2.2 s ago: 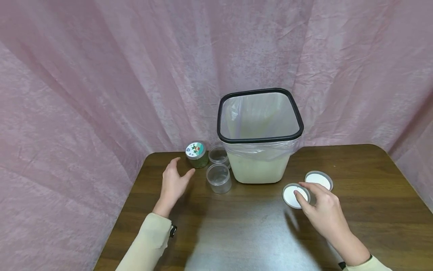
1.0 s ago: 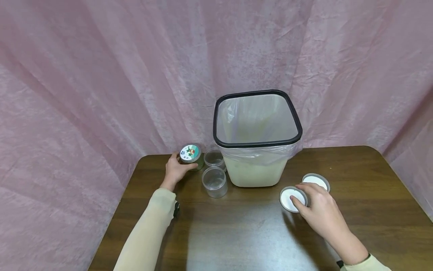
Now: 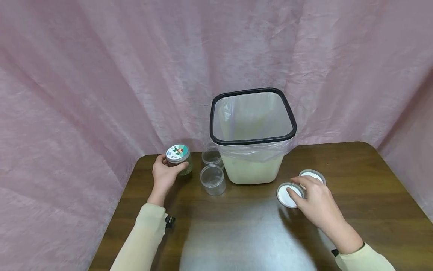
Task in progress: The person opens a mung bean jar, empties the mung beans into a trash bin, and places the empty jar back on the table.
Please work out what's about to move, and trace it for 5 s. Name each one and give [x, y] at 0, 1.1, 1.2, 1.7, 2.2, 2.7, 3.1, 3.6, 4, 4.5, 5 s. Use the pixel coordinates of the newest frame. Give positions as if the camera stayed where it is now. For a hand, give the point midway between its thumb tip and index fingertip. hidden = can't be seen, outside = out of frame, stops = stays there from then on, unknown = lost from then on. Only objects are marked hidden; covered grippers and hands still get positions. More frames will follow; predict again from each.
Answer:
clear plastic jar: [181, 161] [243, 189] [248, 190] [257, 192] [256, 192] [254, 194] stops
jar lid with cartoon label: [177, 153] [253, 184] [258, 185] [267, 187] [266, 188] [267, 190] [268, 191] [266, 189] [267, 190] [265, 187] [264, 187]
left hand: [177, 157] [245, 186] [249, 187] [257, 190] [256, 191] [258, 194] [255, 193] stops
right hand: [287, 184] [271, 176] [266, 176] [259, 183] [256, 185] [257, 186] [257, 188] [256, 184] [256, 184] [257, 182] [256, 186]

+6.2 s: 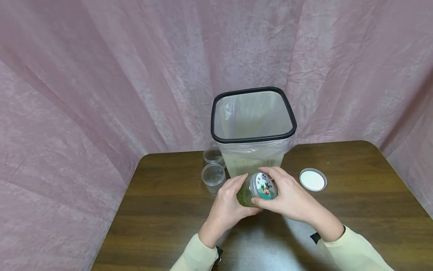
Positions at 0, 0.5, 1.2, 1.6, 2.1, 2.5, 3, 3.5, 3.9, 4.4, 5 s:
clear plastic jar: [251, 190] [247, 192] [220, 180] [218, 183] [217, 183] [217, 182] [215, 182] [205, 176] [182, 162] [167, 142] [168, 127]
jar lid with cartoon label: [265, 187] [261, 186] [266, 185] [260, 193] [257, 196] stops
left hand: [252, 191] [248, 192] [221, 179] [216, 181] [216, 182] [215, 181] [214, 181] [206, 176] [185, 161] [169, 142] [171, 128]
right hand: [254, 183] [254, 186] [261, 182] [256, 190] [255, 194] [257, 195] [258, 196] [261, 187] [291, 152] [307, 116] [290, 117]

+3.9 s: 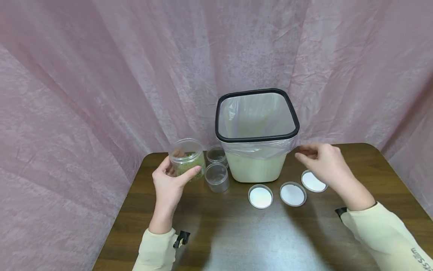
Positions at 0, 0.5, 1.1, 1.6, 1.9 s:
clear plastic jar: [187, 160] [173, 140] [174, 126] [181, 114] hidden
left hand: [189, 159] [175, 140] [177, 127] [185, 115] unknown
right hand: [294, 152] [310, 117] [293, 118] [291, 119] unknown

